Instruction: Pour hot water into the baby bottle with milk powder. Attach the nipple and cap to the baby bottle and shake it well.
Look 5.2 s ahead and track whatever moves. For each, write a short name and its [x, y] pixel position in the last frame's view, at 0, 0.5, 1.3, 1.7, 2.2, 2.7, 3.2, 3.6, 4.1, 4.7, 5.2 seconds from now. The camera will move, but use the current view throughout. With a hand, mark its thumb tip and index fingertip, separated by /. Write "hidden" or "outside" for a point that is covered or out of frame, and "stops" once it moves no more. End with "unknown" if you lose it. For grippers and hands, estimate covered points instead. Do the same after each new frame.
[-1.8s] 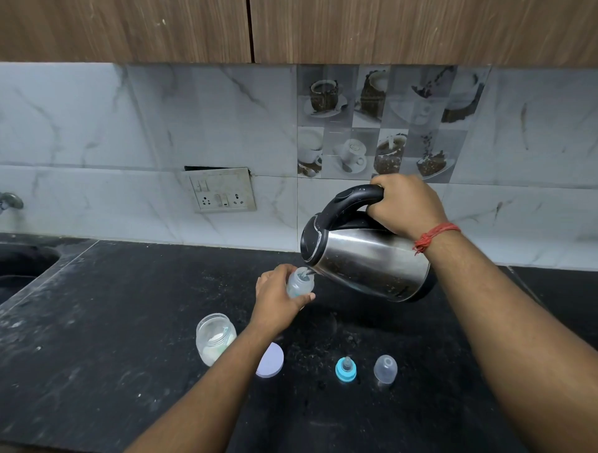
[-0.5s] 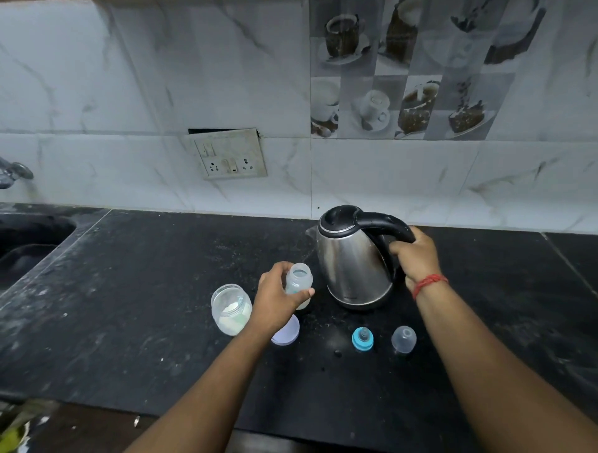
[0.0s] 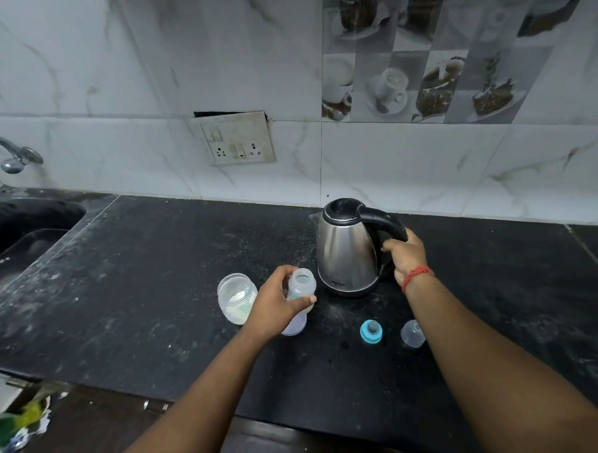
clear baby bottle: [301, 289] [312, 286] [330, 292] [330, 290] [336, 293] [338, 296] [339, 295] [341, 292] [340, 289] [342, 288] [346, 289]
nipple with blue screw ring: [371, 331] [371, 331] [371, 331] [370, 287] [347, 272] [351, 279] [353, 276] [353, 272] [351, 269] [352, 269] [357, 268]
left hand: [314, 299]/[302, 276] [322, 295]/[310, 270] [342, 304]/[330, 277] [342, 304]/[331, 278] [350, 303]/[340, 272] [354, 305]/[344, 272] [356, 302]/[348, 271] [357, 297]/[349, 266] [355, 295]/[347, 264] [358, 294]/[347, 263] [364, 293]/[351, 263]
right hand: [385, 250]/[385, 228] [399, 266]/[409, 252] [370, 340]/[374, 319] [364, 299]/[369, 285] [346, 284]/[346, 257] [353, 293]/[342, 266] [340, 285]/[357, 272] [348, 283]/[349, 259] [344, 277]/[353, 260] [347, 275]/[363, 240] [362, 278]/[370, 232]

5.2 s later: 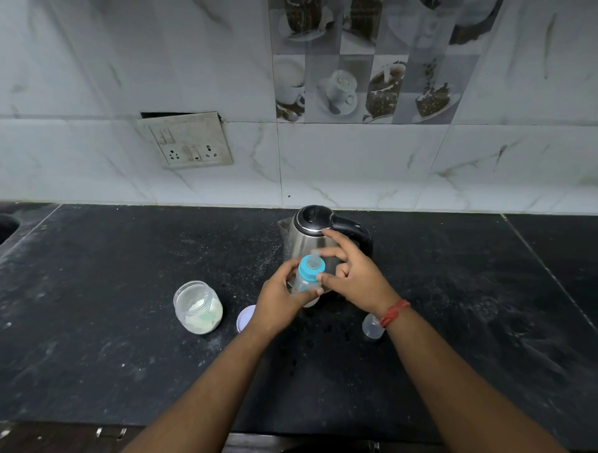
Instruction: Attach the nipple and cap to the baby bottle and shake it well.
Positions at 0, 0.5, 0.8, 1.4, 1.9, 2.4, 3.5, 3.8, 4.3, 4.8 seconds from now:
clear baby bottle: [305, 289] [312, 291] [312, 291] [314, 299] [318, 305] [319, 311] [328, 296] [327, 306] [327, 308] [308, 333]
nipple with blue screw ring: [312, 267] [323, 272] [325, 275] [324, 279] [327, 282] [324, 285] [343, 267] [333, 274] [339, 280] [314, 306]
left hand: [322, 291]/[309, 262] [327, 297]/[318, 267] [329, 299]/[318, 268] [333, 303]/[321, 272] [332, 309]/[325, 277] [325, 315]/[324, 282] [342, 295]/[336, 269] [338, 302]/[332, 279] [338, 308]/[331, 285] [318, 331]/[306, 311]
right hand: [319, 276]/[325, 231] [307, 290]/[320, 238] [319, 284]/[325, 239] [325, 289]/[330, 236] [326, 296]/[329, 249] [320, 297]/[317, 273] [320, 258]/[327, 266] [313, 282]/[315, 269] [321, 273]/[330, 272] [378, 337]/[373, 310]

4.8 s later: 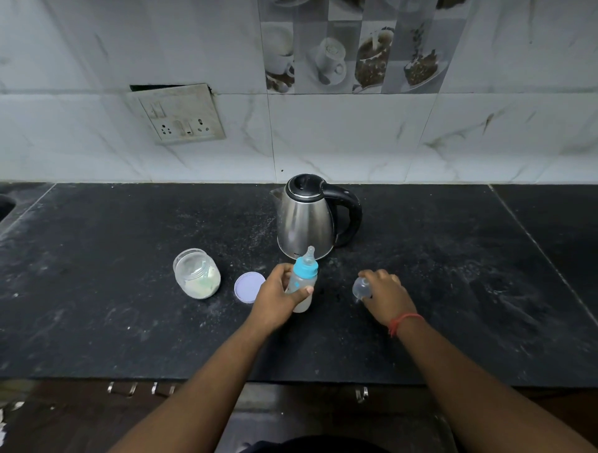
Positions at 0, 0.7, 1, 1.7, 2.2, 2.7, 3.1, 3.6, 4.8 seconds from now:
clear baby bottle: [301, 291] [298, 289] [295, 288] [333, 290] [358, 305] [380, 275] [377, 280] [367, 287] [363, 300]
nipple with blue screw ring: [306, 267] [308, 270] [305, 271] [345, 266] [375, 279] [412, 261] [409, 266] [396, 272] [381, 277]
clear dome bottle cap: [363, 289] [317, 252] [313, 262] [349, 256] [382, 270] [427, 258] [421, 263] [408, 265] [389, 266]
left hand: [310, 289]/[298, 273] [311, 293]/[301, 269] [310, 293]/[301, 269] [339, 303]/[330, 267] [323, 336]/[306, 302] [323, 336]/[304, 304] [322, 335]/[304, 303] [322, 336]/[304, 304] [320, 336]/[302, 313]
right hand: [367, 296]/[362, 273] [320, 262]/[320, 238] [313, 273]/[314, 248] [328, 279]/[354, 237] [358, 287]/[386, 254] [392, 263]/[422, 244] [390, 268]/[409, 251] [379, 273]/[407, 250] [371, 277]/[393, 252]

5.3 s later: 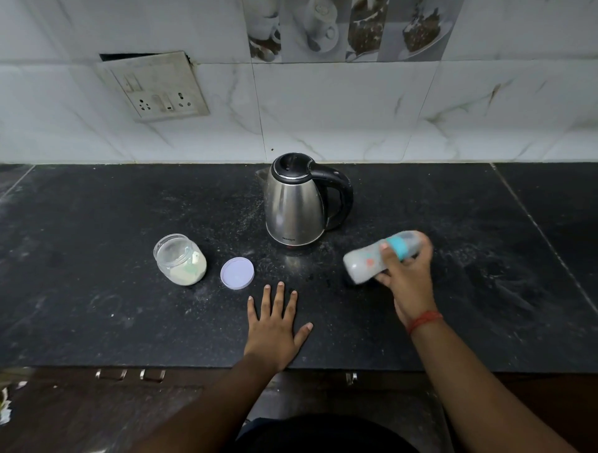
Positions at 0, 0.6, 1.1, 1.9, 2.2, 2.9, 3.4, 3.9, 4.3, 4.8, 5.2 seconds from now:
clear baby bottle: [367, 262] [357, 275] [377, 264] [357, 286] [364, 274] [366, 270] [354, 281] [361, 269] [360, 283] [368, 265] [368, 268]
nipple with blue screw ring: [397, 248] [379, 251] [408, 254] [375, 260] [389, 254] [396, 254] [374, 254] [388, 248] [380, 258] [400, 253] [398, 255]
clear dome bottle cap: [409, 243] [389, 241] [421, 250] [384, 249] [401, 246] [408, 248] [383, 242] [399, 240] [390, 248] [413, 248] [410, 250]
right hand: [377, 250]/[398, 234] [367, 253]/[388, 230] [387, 251]/[411, 239] [368, 260]/[389, 236] [373, 256]/[397, 233] [376, 258]/[399, 235] [367, 256]/[387, 229] [374, 249]/[398, 228] [371, 259]/[392, 236] [381, 251]/[404, 235] [381, 253]/[402, 240]

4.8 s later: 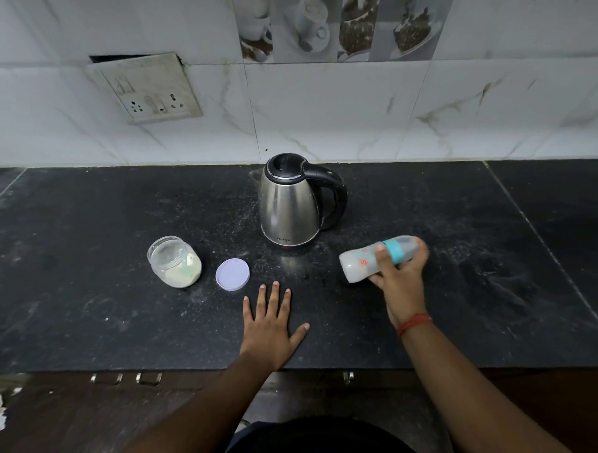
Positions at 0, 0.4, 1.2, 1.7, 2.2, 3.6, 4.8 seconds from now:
clear baby bottle: [363, 263] [362, 267] [343, 288] [348, 265] [354, 260] [363, 258] [352, 263]
nipple with blue screw ring: [393, 251] [391, 253] [361, 262] [373, 244] [384, 245] [393, 245] [380, 246]
clear dome bottle cap: [406, 247] [403, 249] [368, 250] [384, 237] [395, 239] [405, 240] [391, 239]
right hand: [374, 250]/[397, 233] [375, 252]/[395, 238] [353, 262]/[370, 238] [361, 245]/[379, 229] [366, 245]/[386, 230] [372, 247]/[391, 229] [366, 246]/[382, 230]

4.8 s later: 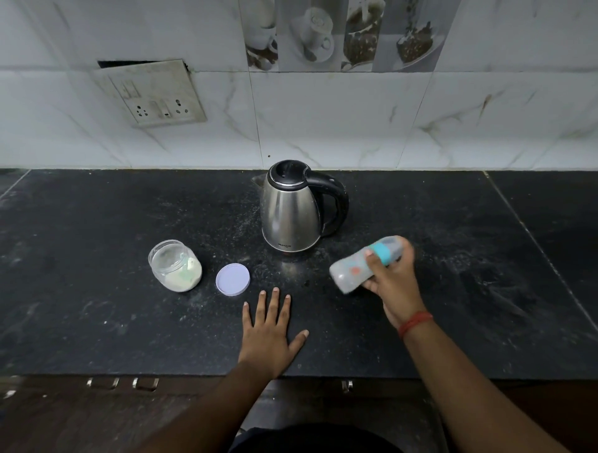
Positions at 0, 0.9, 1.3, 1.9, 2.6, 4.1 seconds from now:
clear baby bottle: [353, 271] [354, 264] [341, 275] [340, 292] [343, 296] [358, 269]
nipple with blue screw ring: [381, 254] [385, 250] [366, 250] [358, 264] [359, 268] [385, 252]
clear dome bottle cap: [392, 248] [397, 247] [375, 241] [365, 254] [366, 257] [396, 246]
right hand: [367, 254]/[383, 238] [366, 251]/[384, 236] [353, 255]/[370, 233] [349, 267]/[362, 241] [349, 271]/[365, 244] [368, 254]/[387, 238]

